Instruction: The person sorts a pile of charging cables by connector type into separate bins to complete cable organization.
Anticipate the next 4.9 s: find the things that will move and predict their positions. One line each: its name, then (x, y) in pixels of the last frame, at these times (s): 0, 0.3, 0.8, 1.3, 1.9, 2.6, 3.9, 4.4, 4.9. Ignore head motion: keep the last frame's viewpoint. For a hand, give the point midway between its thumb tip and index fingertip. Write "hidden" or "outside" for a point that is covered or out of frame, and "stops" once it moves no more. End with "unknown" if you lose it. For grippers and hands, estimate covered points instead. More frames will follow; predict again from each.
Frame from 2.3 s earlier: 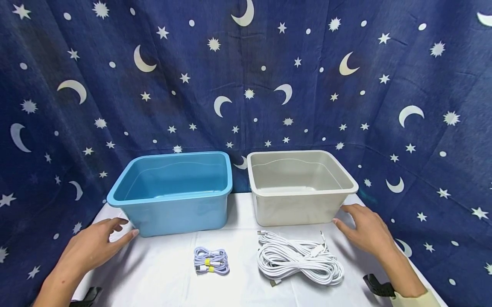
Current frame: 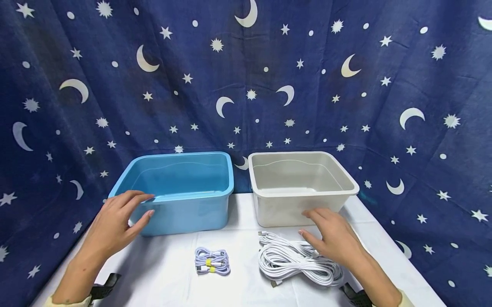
small coiled pale cable with yellow tie: (211, 262) (211, 262) (211, 262) (211, 262) (211, 262) (211, 262) (206, 254) (202, 235) (194, 222)
right hand: (305, 224) (297, 226) (280, 229) (263, 235) (235, 249) (210, 261) (212, 255) (203, 235) (194, 222)

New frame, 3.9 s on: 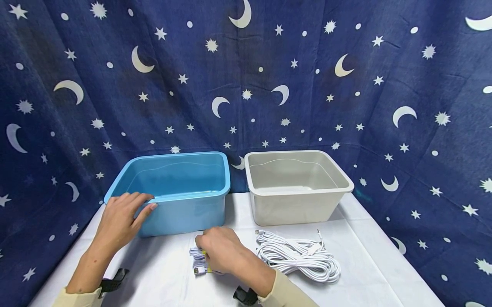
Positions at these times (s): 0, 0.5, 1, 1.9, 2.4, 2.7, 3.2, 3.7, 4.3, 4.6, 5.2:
small coiled pale cable with yellow tie: (203, 253) (199, 235) (190, 222) (191, 195) (193, 193) hidden hidden hidden hidden hidden hidden
right hand: (209, 254) (200, 234) (191, 221) (190, 196) (192, 191) (192, 192) (193, 201) (192, 216) (198, 236) (200, 241) (207, 249)

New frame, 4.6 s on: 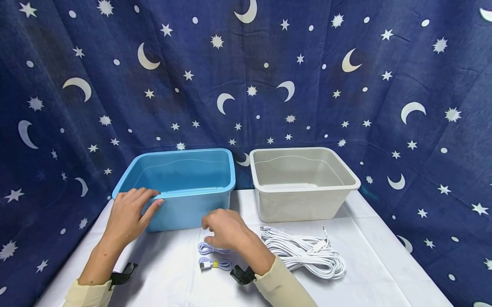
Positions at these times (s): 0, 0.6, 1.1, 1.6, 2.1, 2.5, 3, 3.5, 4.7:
small coiled lavender cable: (213, 249) (213, 249) (210, 249) (211, 249) (210, 247) (208, 237) (202, 226) (198, 220) (204, 193)
right hand: (206, 236) (212, 244) (215, 251) (217, 251) (217, 247) (212, 237) (206, 225) (204, 218) (207, 191)

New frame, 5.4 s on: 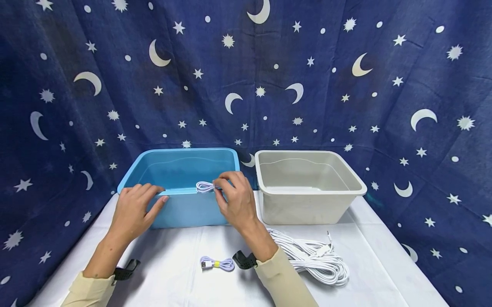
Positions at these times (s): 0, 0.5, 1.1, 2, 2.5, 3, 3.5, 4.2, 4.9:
small lavender USB cable with yellow tie: (217, 264) (217, 264) (217, 264) (217, 264) (217, 264) (217, 264) (216, 263) (215, 260) (212, 253)
right hand: (214, 185) (214, 189) (210, 206) (209, 241) (217, 258) (218, 266) (218, 266) (219, 262) (216, 253)

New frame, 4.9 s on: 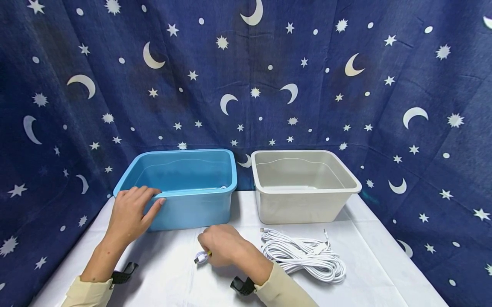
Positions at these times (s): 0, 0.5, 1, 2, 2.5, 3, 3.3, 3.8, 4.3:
small lavender USB cable with yellow tie: (209, 254) (205, 244) (203, 237) (198, 213) (202, 198) (207, 190) (209, 188) (209, 187) hidden
right hand: (214, 254) (209, 246) (207, 239) (200, 214) (203, 200) (207, 191) (208, 190) (211, 187) (209, 191)

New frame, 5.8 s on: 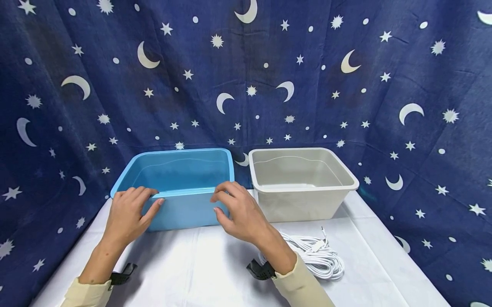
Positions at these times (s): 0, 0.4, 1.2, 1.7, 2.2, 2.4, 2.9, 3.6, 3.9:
left hand: (160, 199) (160, 198) (178, 191) (211, 190) (243, 192) (252, 192) (270, 192) (274, 192) (274, 192)
right hand: (214, 207) (221, 212) (239, 221) (251, 226) (262, 231) (264, 234) (272, 245) (296, 257) (298, 260)

